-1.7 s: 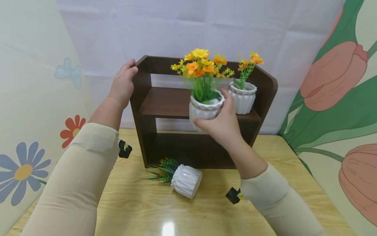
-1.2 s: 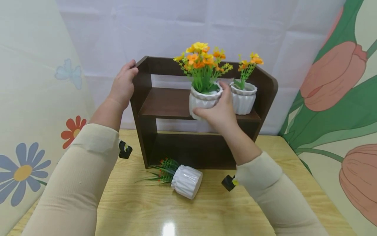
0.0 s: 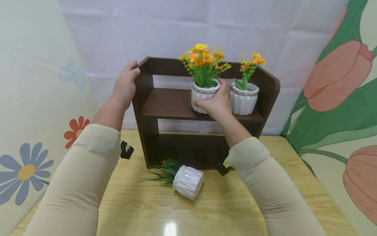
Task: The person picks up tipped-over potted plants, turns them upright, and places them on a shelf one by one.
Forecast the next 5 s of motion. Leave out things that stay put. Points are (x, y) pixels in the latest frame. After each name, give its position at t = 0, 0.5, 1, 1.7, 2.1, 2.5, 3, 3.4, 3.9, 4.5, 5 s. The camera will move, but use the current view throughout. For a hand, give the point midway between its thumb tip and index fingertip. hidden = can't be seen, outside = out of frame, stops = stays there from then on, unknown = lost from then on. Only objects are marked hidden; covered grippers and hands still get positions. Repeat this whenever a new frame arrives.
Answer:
right hand: (200, 89) (199, 90) (199, 90) (199, 90) (200, 90) (200, 89) (202, 92) (204, 99) (201, 108) (197, 121) (191, 134)

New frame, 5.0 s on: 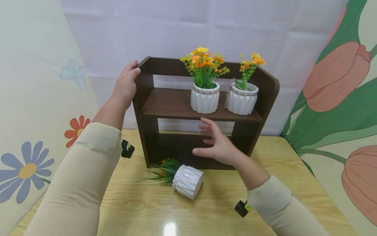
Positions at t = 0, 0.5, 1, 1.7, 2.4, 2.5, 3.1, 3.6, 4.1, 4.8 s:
white pot with red flowers and long grass: (178, 178) (178, 178) (178, 178) (179, 177) (178, 177) (178, 177) (178, 177) (181, 176) (184, 175) (187, 175)
right hand: (191, 133) (186, 147) (182, 160) (176, 171) (173, 176) (173, 177) (173, 178) (178, 176) (183, 176) (187, 178)

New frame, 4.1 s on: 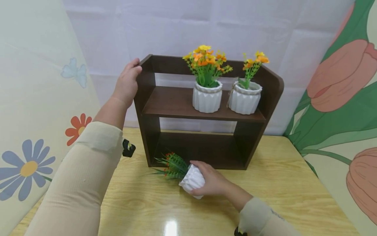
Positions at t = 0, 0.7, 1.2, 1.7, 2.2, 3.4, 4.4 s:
white pot with red flowers and long grass: (186, 175) (188, 175) (191, 174) (195, 175) (201, 175) (206, 174) (206, 176)
right hand: (185, 176) (189, 178) (192, 179) (197, 180) (201, 180) (204, 182) (203, 183)

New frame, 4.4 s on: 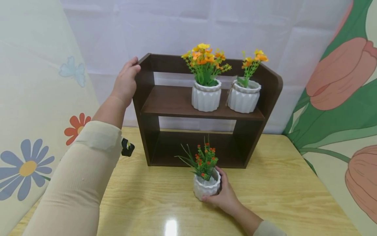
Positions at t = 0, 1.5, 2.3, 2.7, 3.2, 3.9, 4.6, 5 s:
white pot with red flowers and long grass: (206, 174) (193, 156) (184, 130) (177, 116) (172, 103) (169, 89) (169, 82) (168, 82)
right hand: (202, 182) (190, 165) (180, 137) (175, 123) (169, 108) (165, 94) (164, 88) (163, 86)

